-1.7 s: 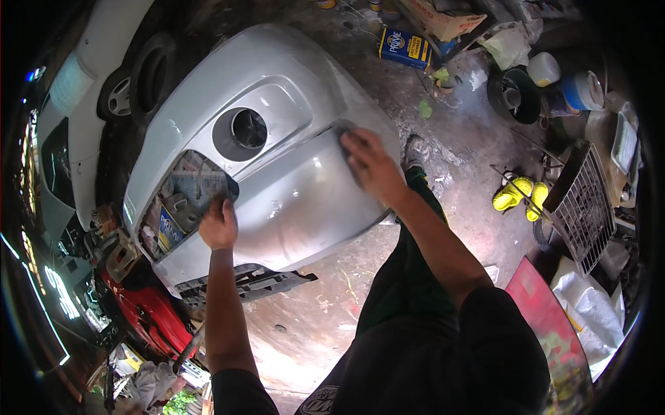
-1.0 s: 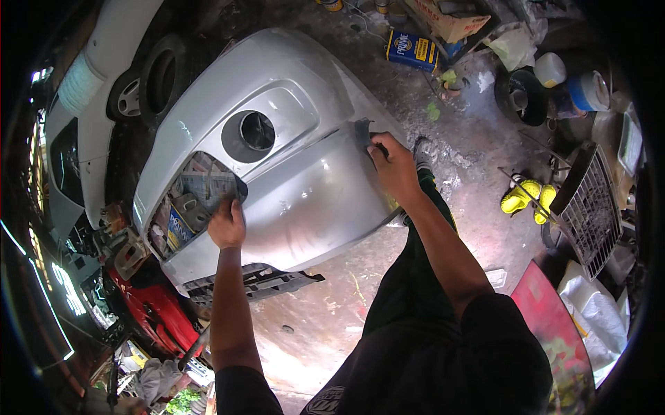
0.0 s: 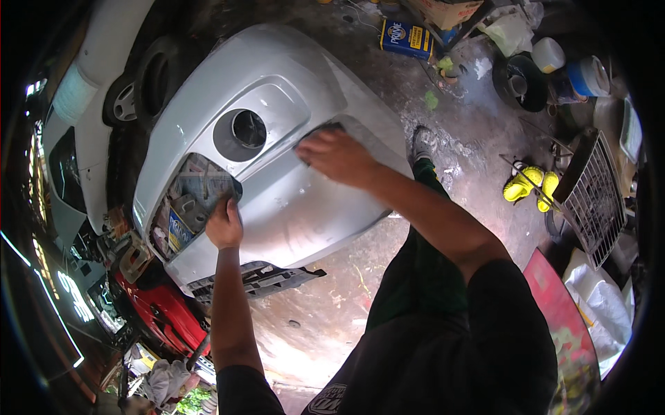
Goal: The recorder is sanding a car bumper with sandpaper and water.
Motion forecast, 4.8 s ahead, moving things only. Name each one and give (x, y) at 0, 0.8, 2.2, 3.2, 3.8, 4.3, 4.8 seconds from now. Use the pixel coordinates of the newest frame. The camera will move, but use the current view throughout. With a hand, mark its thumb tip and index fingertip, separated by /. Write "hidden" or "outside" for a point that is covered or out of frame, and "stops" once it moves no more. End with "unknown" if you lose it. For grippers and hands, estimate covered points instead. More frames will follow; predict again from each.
dark folded sandpaper: (317, 135) (336, 123) (318, 154) (256, 154) (281, 145) (313, 121) (434, 153)
left hand: (231, 200)/(228, 197) (231, 199)/(228, 197) (230, 201)/(227, 196) (243, 191)/(239, 195) stops
right hand: (317, 160)/(306, 149) (332, 152)/(322, 141) (302, 171)/(298, 160) (263, 163)/(259, 152) (279, 155)/(272, 139) (312, 129)/(311, 113) (444, 149)/(446, 150)

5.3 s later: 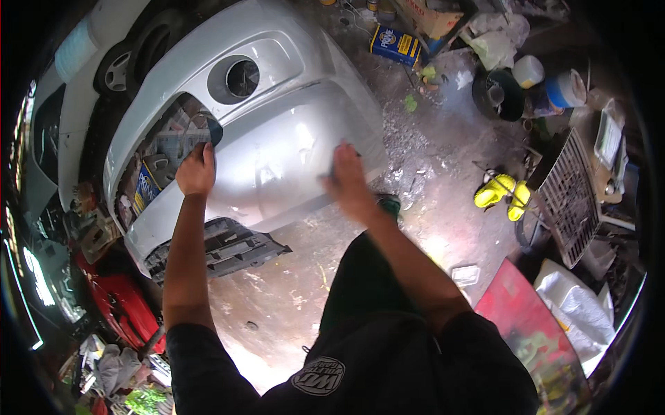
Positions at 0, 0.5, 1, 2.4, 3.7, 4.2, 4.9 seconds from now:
dark folded sandpaper: (338, 162) (325, 170) (293, 193) (296, 181) (365, 161) (361, 164) (356, 167)
left hand: (208, 146)/(205, 148) (207, 136)/(202, 135) (224, 134)/(215, 119) (220, 130)/(209, 109) (216, 132)/(213, 117) (210, 141)/(208, 129) (179, 148)/(176, 143)
right hand: (326, 183)/(336, 149) (283, 193)/(309, 165) (263, 205)/(291, 186) (265, 199)/(285, 176) (338, 155)/(360, 153) (376, 148)/(374, 150) (366, 166)/(362, 164)

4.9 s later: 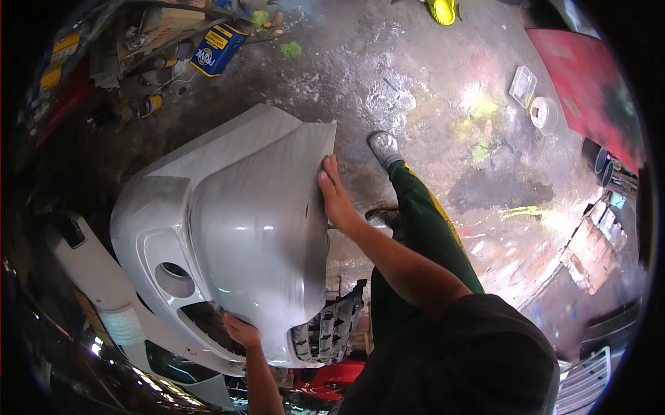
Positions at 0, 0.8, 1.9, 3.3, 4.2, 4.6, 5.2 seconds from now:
dark folded sandpaper: (324, 166) hidden (295, 284) (292, 343) (285, 342) (298, 346) (298, 352)
left hand: (225, 313)/(224, 306) (231, 302)/(230, 294) (278, 338)/(264, 342) (297, 349)/(295, 337) (282, 340)/(281, 343) (291, 343)/(292, 344) (292, 350)/(296, 351)
right hand: (325, 161)/(329, 152) (347, 112)/(349, 116) (297, 300)/(288, 279) (303, 336)/(293, 330) (250, 323)/(237, 314) (247, 321)/(233, 313) (273, 346)/(259, 342)

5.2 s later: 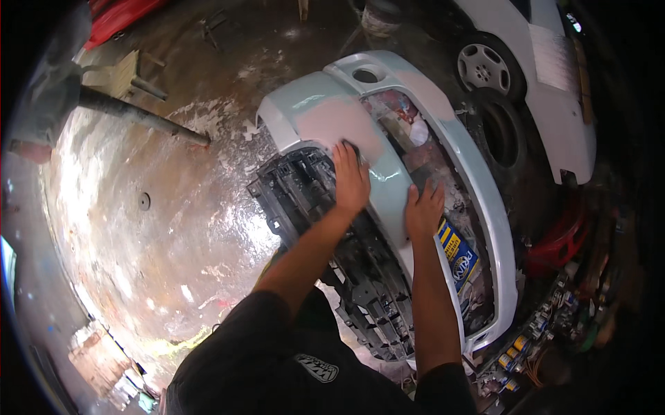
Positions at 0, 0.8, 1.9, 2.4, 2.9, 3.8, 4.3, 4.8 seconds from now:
dark folded sandpaper: (350, 151) (347, 160) (358, 161) (332, 138) (327, 137) (329, 138) (346, 151) (339, 141)
left hand: (372, 173)/(354, 152) (364, 172)/(343, 156) (372, 171)/(347, 159) (352, 148)/(328, 141) (350, 150)/(329, 143) (349, 147)/(329, 142) (361, 165)/(339, 151) (361, 161)/(336, 145)

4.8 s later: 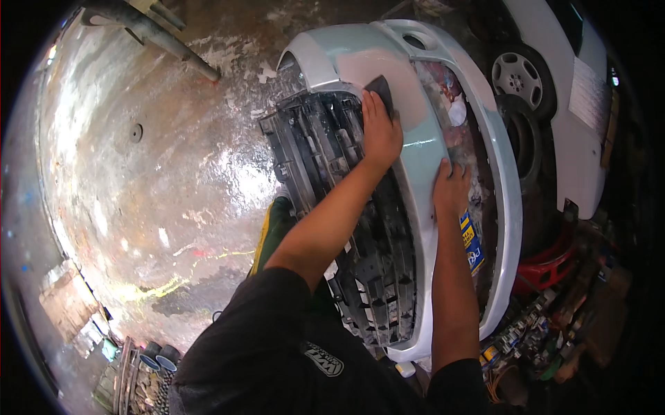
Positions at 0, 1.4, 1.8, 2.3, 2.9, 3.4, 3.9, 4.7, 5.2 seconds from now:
dark folded sandpaper: (379, 93) (328, 186) (348, 198) (348, 194) (345, 190) (345, 190) (344, 189) (346, 189) (346, 201)
left hand: (397, 121)/(375, 97) (283, 95)/(286, 101) (306, 60)/(310, 78) (307, 58)/(308, 74) (308, 61)/(304, 73) (309, 112)/(318, 98) (307, 111)/(313, 100) (300, 88)/(302, 91) (244, 99)/(245, 99)
right hand: (444, 160)/(455, 164) (322, 188)/(345, 185) (335, 192)/(358, 190) (333, 188)/(357, 189) (332, 185)/(354, 186) unknown

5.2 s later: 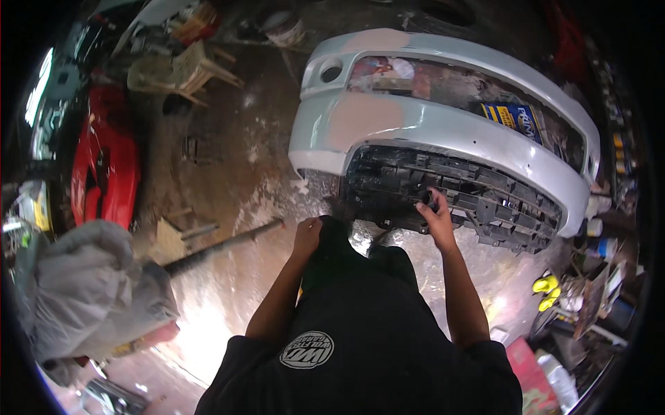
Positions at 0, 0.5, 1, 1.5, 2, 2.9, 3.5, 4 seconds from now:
dark folded sandpaper: (428, 199) (362, 180) (345, 156) (344, 156) (343, 156) (343, 164) (349, 152) (338, 170)
left hand: (319, 221)/(319, 219) (353, 121)/(354, 105) (426, 149)/(450, 120) (425, 146)/(448, 117) stops
right hand: (420, 203)/(427, 188) (360, 177)/(367, 177) (334, 157)/(348, 158) (337, 156)/(347, 155) (334, 155)/(347, 152) (329, 170)/(344, 164) (338, 159)/(352, 153) (325, 175)/(340, 168)

